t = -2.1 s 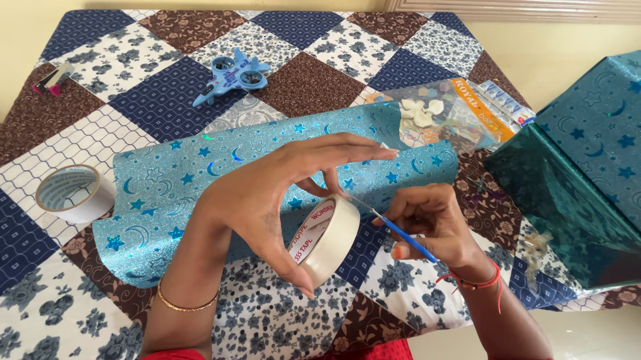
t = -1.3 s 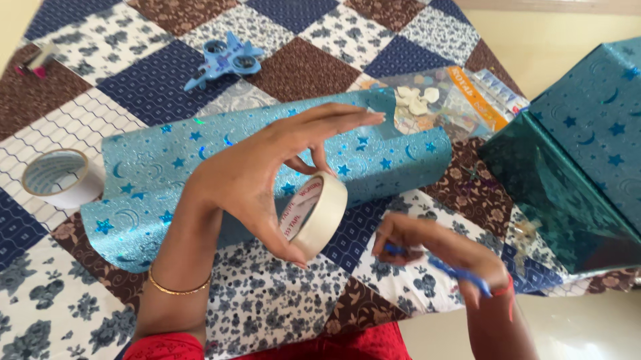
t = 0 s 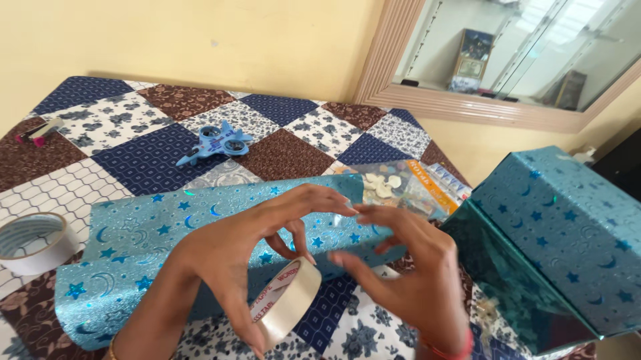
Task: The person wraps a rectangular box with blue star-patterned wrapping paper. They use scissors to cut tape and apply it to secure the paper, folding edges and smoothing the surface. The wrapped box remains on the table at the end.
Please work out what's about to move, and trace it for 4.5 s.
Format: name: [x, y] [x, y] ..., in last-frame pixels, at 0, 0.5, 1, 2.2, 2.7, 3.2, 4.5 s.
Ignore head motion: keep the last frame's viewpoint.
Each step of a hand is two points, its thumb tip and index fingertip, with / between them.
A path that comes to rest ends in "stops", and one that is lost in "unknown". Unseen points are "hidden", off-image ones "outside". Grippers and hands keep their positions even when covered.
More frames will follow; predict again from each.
clear tape roll: [284, 303] [279, 288] [288, 282] [283, 277] [361, 325] [457, 319] [446, 276]
small strip of clear tape: [340, 217] [334, 215] [341, 208] [340, 190] [438, 193] hidden [421, 201]
left hand: [256, 348]/[342, 196] [264, 334]/[336, 195] [272, 331]/[332, 190] [269, 319]/[325, 182] [358, 359]/[384, 299] [445, 344]/[469, 320] [340, 278]/[347, 242]
right hand: [341, 257]/[363, 223] [344, 228]/[347, 210] [348, 219]/[355, 209] [344, 202]/[347, 198] [457, 199]/[471, 196] outside [436, 195]/[468, 209]

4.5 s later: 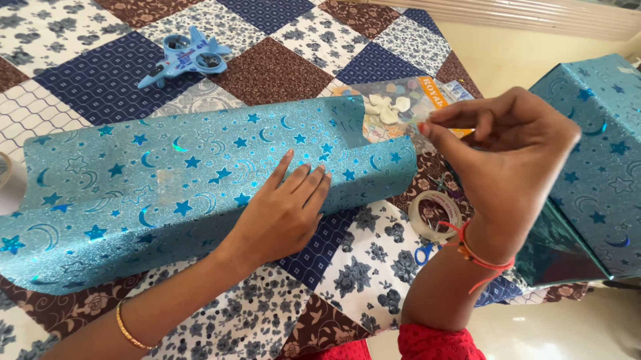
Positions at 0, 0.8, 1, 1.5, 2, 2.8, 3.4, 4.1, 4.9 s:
small strip of clear tape: [413, 127] [327, 152] [329, 157] [316, 177] [311, 177] [303, 147] [310, 146] [333, 130] [321, 156]
left hand: [318, 214]/[325, 175] [344, 223]/[331, 168] [322, 190]/[315, 153] [294, 166]/[310, 156] [303, 166]/[304, 179] [290, 142]/[287, 135] [294, 158]/[284, 143] [331, 254]/[321, 187] [312, 239]/[326, 183]
right hand: [433, 118]/[473, 137] [338, 143]/[361, 137] [341, 150]/[369, 146] [326, 171]/[355, 161] [325, 175]/[349, 163] [326, 145]/[347, 131] [332, 131]/[340, 118] [337, 130]/[341, 122] [329, 161]/[334, 152]

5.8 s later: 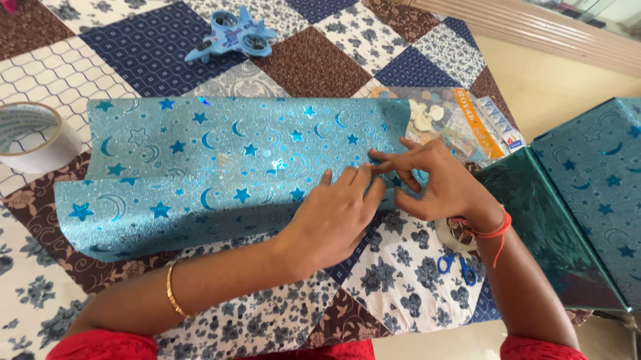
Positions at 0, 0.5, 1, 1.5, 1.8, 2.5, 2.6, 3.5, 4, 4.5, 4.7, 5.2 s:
long box in blue star-patterned paper: [250, 170] [250, 170] [250, 170] [250, 170] [250, 170] [250, 170] [250, 170] [250, 170] [250, 170] [250, 170] [267, 177] [266, 185]
left hand: [355, 226]/[371, 180] [355, 205]/[364, 170] [356, 211]/[367, 168] [352, 207]/[370, 170] [349, 207]/[369, 165] [323, 274]/[320, 184] [285, 267]/[275, 202] [287, 287]/[243, 183] [237, 310]/[183, 190] [41, 203]/[41, 164] [53, 175]/[75, 163] [57, 177]/[48, 144]
right hand: [405, 192]/[381, 177] [404, 226]/[426, 227] [417, 198]/[427, 188] [426, 176]/[437, 168] [474, 182]/[476, 180] [480, 283]/[509, 307] [431, 276]/[458, 302] [376, 221]/[398, 237] [476, 195]/[477, 187] [480, 156]/[455, 156] [458, 154]/[433, 156] [458, 170]/[452, 153]

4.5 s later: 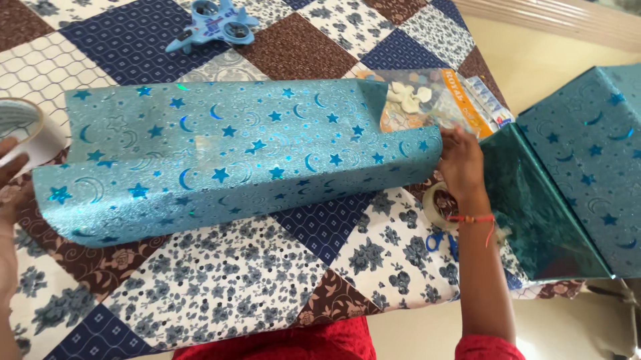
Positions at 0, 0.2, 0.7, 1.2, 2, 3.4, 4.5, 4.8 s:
long box in blue star-patterned paper: [238, 155] [243, 154] [240, 160] [246, 159] [254, 146] [251, 143] [248, 164] [276, 171]
left hand: [25, 185]/[25, 150] [38, 161]/[60, 152] [40, 162]/[31, 132] [18, 162]/[35, 160] [74, 166]/[61, 143] [190, 176]/[179, 141] [173, 117]/[192, 105] [225, 152]/[230, 136]
right hand: [459, 130]/[436, 132] [439, 130]/[416, 133] [437, 144]/[432, 129] [435, 152]/[439, 132] [439, 142]/[440, 133] [353, 169]/[363, 146] [336, 138]/[343, 121] [346, 109]/[357, 94]

